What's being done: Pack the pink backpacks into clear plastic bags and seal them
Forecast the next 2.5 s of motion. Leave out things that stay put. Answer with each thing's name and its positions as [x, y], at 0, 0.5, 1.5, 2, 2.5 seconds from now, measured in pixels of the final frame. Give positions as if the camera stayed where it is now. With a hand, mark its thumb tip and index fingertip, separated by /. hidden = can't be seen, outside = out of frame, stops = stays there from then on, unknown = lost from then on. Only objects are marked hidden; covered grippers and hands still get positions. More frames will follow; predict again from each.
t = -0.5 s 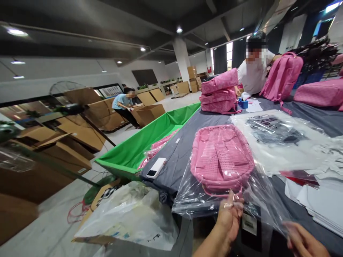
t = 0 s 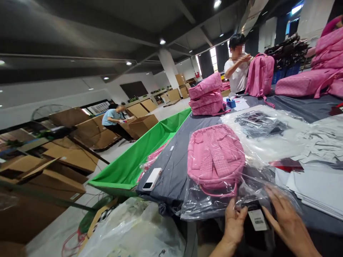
black hang tags with barcode label: [257, 220] [259, 227] [256, 226] [259, 228] [262, 222]
left hand: [247, 207]/[236, 199] [242, 212]/[244, 212] [244, 224]/[245, 233] [255, 239]/[253, 242] [258, 243]/[262, 244]
right hand: [262, 210]/[260, 193] [261, 211]/[260, 214] [270, 226]/[273, 225] [271, 228]/[279, 237] [265, 227]/[268, 224]

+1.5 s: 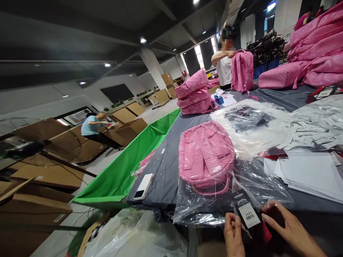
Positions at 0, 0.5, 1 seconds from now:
black hang tags with barcode label: [249, 216] [252, 217] [255, 210]
left hand: [237, 217]/[240, 225] [249, 229]/[248, 232] [253, 232]/[256, 232]
right hand: [261, 214]/[265, 212] [261, 216]/[270, 223] [257, 216]/[260, 212]

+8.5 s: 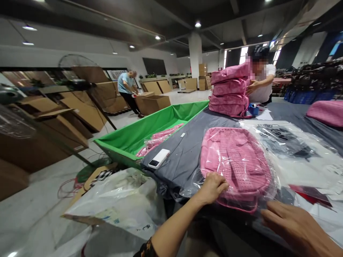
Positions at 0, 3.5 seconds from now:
left hand: [227, 185]/[223, 191] [213, 177]/[213, 178]
right hand: [261, 212]/[266, 218] [222, 189]/[229, 195]

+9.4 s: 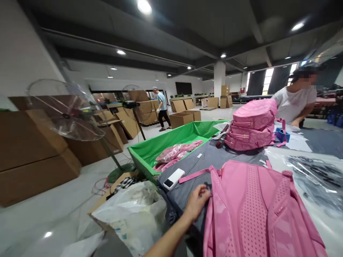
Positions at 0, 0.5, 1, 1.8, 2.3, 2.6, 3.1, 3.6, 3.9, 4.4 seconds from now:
pink camouflage backpack: [257, 214] [248, 190] [241, 186] [246, 200] [251, 200] [251, 196] [252, 200] [254, 204] [248, 197] [248, 206]
left hand: [213, 193]/[210, 193] [208, 155]/[208, 160] [204, 163]/[207, 168] [230, 148]/[223, 155] [243, 168]/[239, 163] [269, 179]/[271, 176] [282, 190]/[283, 191] [289, 192]/[281, 189] [288, 182]/[291, 186] unknown

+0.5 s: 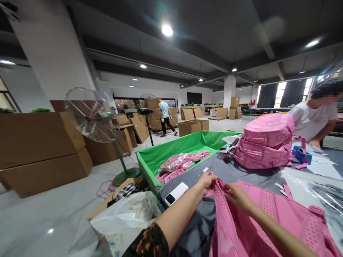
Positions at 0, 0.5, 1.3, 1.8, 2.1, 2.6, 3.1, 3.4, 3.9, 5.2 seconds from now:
pink camouflage backpack: [265, 225] [256, 218] [264, 242] [270, 240] [268, 231] [270, 237] [273, 245] [268, 237] [265, 248] outside
left hand: [217, 172]/[217, 177] [212, 180]/[214, 187] [245, 170]/[235, 176] [258, 193]/[254, 187] [294, 215]/[297, 211] [312, 233]/[315, 236] [326, 240]/[313, 232] [326, 230]/[330, 234] unknown
right hand: [226, 192]/[224, 192] [221, 200]/[226, 209] [238, 186]/[237, 186] [298, 230]/[301, 225] [299, 197]/[306, 202] [313, 218]/[326, 227] outside [337, 196]/outside [265, 196]/[274, 192] [273, 218]/[276, 215]

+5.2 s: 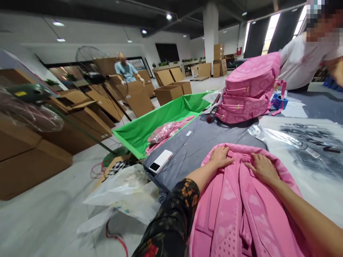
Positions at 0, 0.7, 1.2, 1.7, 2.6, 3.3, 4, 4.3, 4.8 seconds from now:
pink camouflage backpack: [244, 207] [243, 184] [241, 201] [242, 210] [237, 202] [237, 194] stops
clear plastic bag: [303, 150] [303, 150] [303, 150] [303, 150] [303, 150] [303, 150] [273, 186] [271, 196] [255, 192]
left hand: [235, 161]/[230, 151] [247, 175]/[243, 156] [244, 164]/[245, 153] outside/[237, 254] [242, 228]/[243, 197] [239, 204]/[245, 196] [260, 184]/[254, 183] [230, 186]/[222, 191] [215, 180]/[218, 169]
right hand: [247, 160]/[250, 157] [261, 157]/[258, 151] [240, 191]/[234, 179] [239, 192]/[233, 181] [253, 219]/[246, 216] [313, 170]/[313, 177] [258, 157]/[258, 163] [232, 205]/[241, 204] [242, 181]/[242, 180]

